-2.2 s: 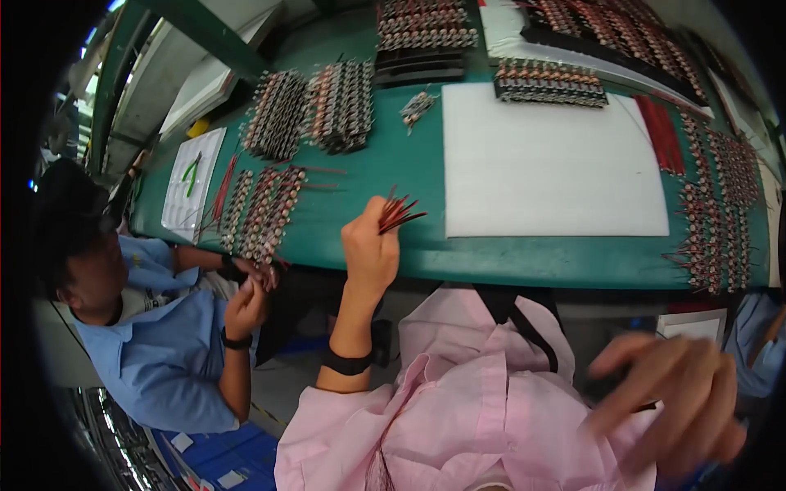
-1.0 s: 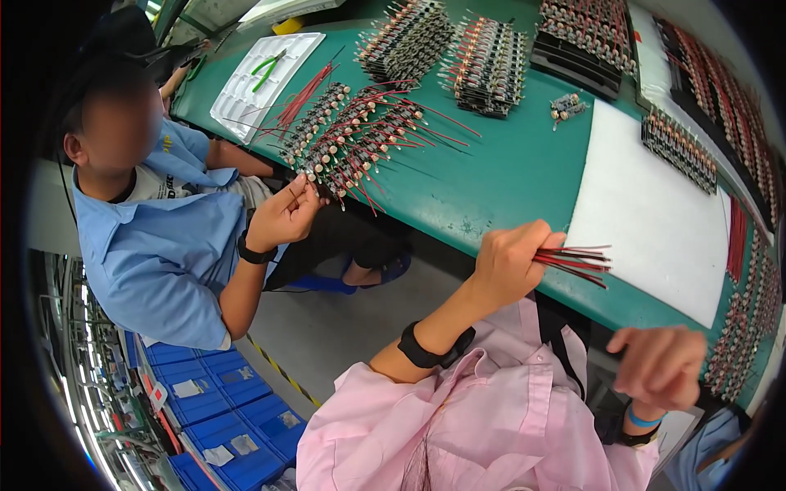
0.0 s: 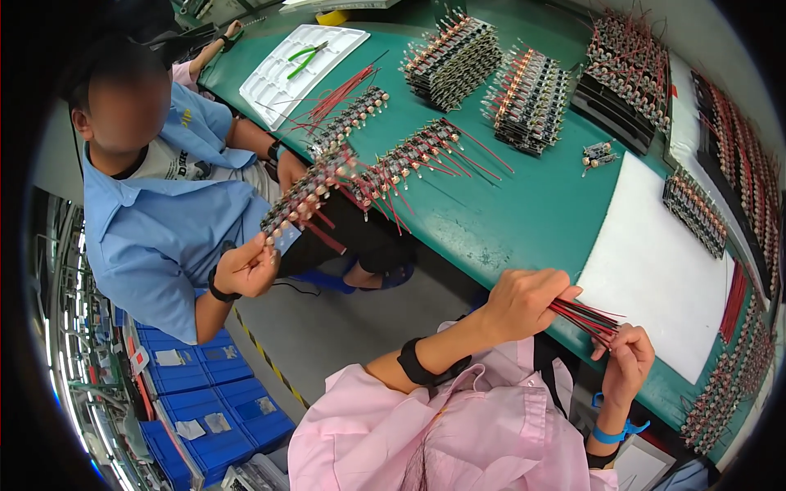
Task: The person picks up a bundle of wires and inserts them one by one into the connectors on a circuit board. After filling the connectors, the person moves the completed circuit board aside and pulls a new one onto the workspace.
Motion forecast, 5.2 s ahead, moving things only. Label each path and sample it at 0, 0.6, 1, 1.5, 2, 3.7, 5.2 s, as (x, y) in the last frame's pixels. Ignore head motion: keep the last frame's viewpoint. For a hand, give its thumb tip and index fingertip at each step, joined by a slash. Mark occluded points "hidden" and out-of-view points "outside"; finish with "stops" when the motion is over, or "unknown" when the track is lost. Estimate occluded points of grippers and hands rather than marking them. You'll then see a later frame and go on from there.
bundle of red and black wires: (569, 312) (575, 306) (575, 309) (572, 311) hidden (571, 313) (543, 318)

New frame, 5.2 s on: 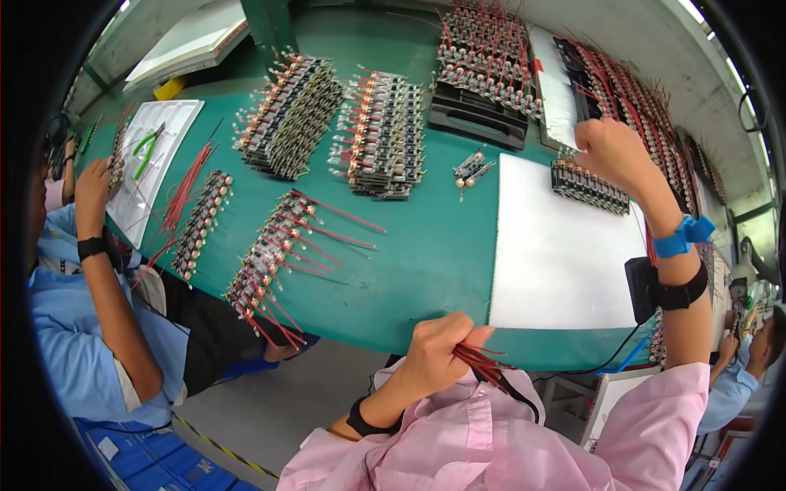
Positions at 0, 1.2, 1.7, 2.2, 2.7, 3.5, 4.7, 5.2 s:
bundle of red and black wires: (472, 357) (530, 136) (539, 131) (526, 193) (466, 328) (528, 327) (442, 218) (430, 243)
long circuit board panel: (591, 185) (581, 170) (585, 174) (575, 203) (503, 262) (542, 268) (527, 278) (526, 284)
left hand: (488, 330)/(457, 344) (526, 154)/(509, 155) (536, 155)/(529, 156) (539, 220)/(526, 222) (492, 340)/(489, 342) (545, 343)/(550, 346) (459, 238)/(444, 236) (452, 265)/(443, 255)
right hand: (593, 154)/(595, 151) (615, 185)/(615, 181) (618, 188)/(617, 185) (628, 200)/(622, 197) (542, 202)/(533, 192) (541, 214)/(541, 199) (558, 329)/(579, 315) (563, 335)/(580, 317)

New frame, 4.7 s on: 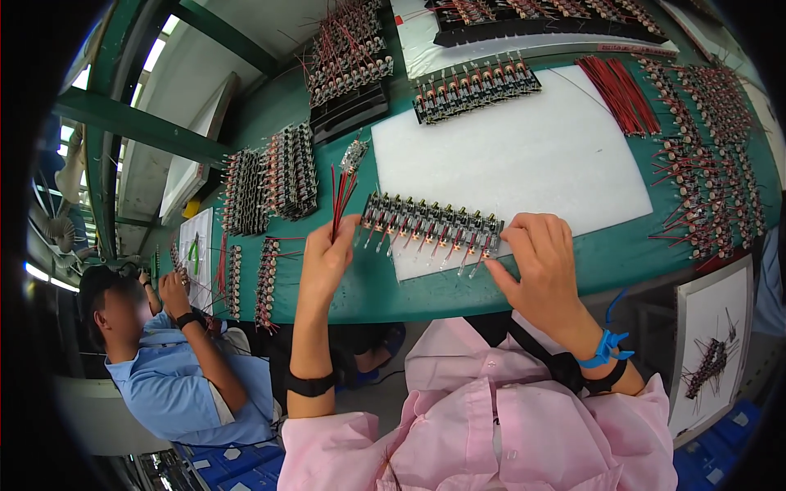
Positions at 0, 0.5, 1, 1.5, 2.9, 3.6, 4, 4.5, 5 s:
bundle of red and black wires: (339, 211) (339, 234) (349, 219) (369, 198) (385, 301) (465, 326) (448, 299) (442, 307) (456, 324)
single red and black wire: hidden hidden hidden hidden hidden (520, 226) (501, 209) (533, 247) (539, 255)
left hand: (354, 220)/(360, 221) (357, 243)/(367, 235) (363, 231)/(369, 218) (374, 211)/(375, 196) (405, 308)/(458, 283) (470, 317)/(472, 308) (466, 302)/(471, 296) (463, 317)/(470, 309) (469, 322)/(470, 319)
right hand: (502, 263)/(513, 239) (511, 269)/(517, 241) (506, 295)/(512, 259) unknown

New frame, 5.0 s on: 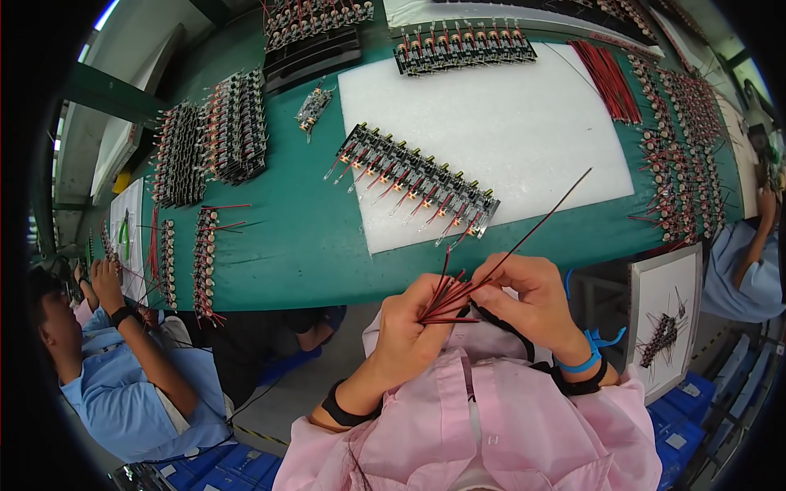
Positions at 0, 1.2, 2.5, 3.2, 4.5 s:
bundle of red and black wires: (442, 303) (289, 273) hidden (460, 318) hidden
single red and black wire: (536, 227) (540, 128) (549, 150) (550, 178) (554, 170)
left hand: (458, 299)/(458, 296) (314, 247)/(324, 278) unknown
right hand: (478, 293)/(477, 288) (513, 182)/(519, 184) (508, 193)/(514, 195) stops

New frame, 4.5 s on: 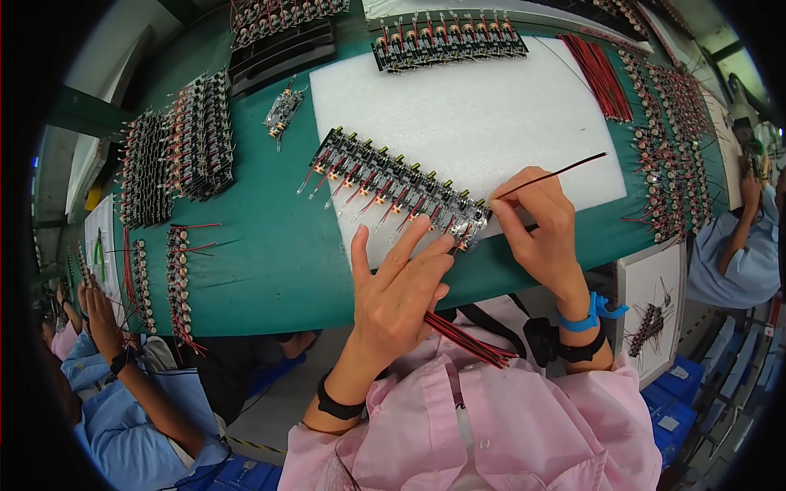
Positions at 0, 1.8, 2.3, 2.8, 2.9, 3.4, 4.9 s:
bundle of red and black wires: hidden (460, 335) (404, 269) (329, 176) (346, 152) (364, 148) (401, 182)
single red and black wire: (549, 176) (525, 211) (485, 273) (453, 289) stops
single red and black wire: hidden hidden hidden hidden hidden (376, 117) (474, 101)
right hand: (502, 205)/(505, 201) (500, 208)/(502, 204) (499, 221)/(498, 213) (496, 185)/(495, 178) (455, 190)/(457, 189) (429, 198)/(439, 205) (447, 190)/(454, 202)

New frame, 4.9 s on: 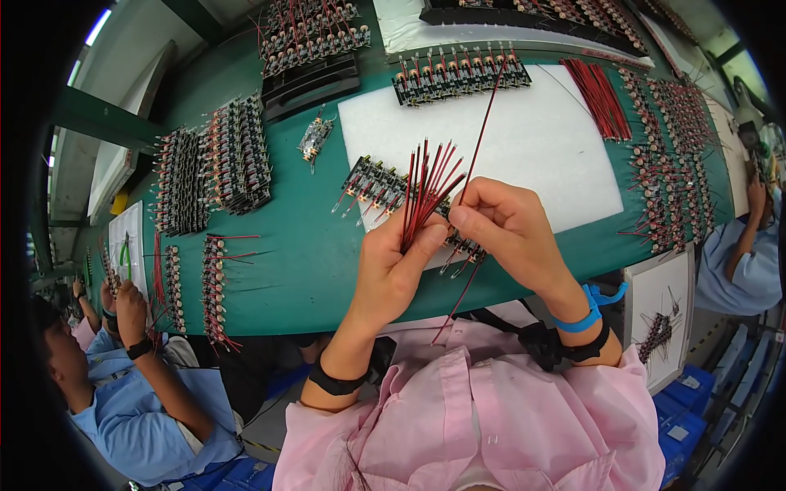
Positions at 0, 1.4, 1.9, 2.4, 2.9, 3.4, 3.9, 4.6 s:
bundle of red and black wires: (420, 206) (461, 317) (464, 315) (464, 314) (464, 314) (466, 312) stops
single red and black wire: (480, 137) (535, 164) (531, 164) (518, 179) (510, 163) (511, 161) (508, 172) (525, 187)
left hand: (440, 226)/(441, 231) (447, 271)/(431, 279) (447, 269)/(431, 276) (448, 268)/(432, 276) (445, 268)/(430, 278) (447, 267)/(430, 278) (451, 269)/(429, 283) (453, 270)/(428, 281)
right hand: (457, 213)/(464, 222) (495, 214)/(501, 214) (494, 213)/(500, 213) (498, 215)/(501, 212) (494, 214)/(503, 213) (494, 214)/(504, 214) (493, 215)/(501, 214) (497, 217)/(497, 213)

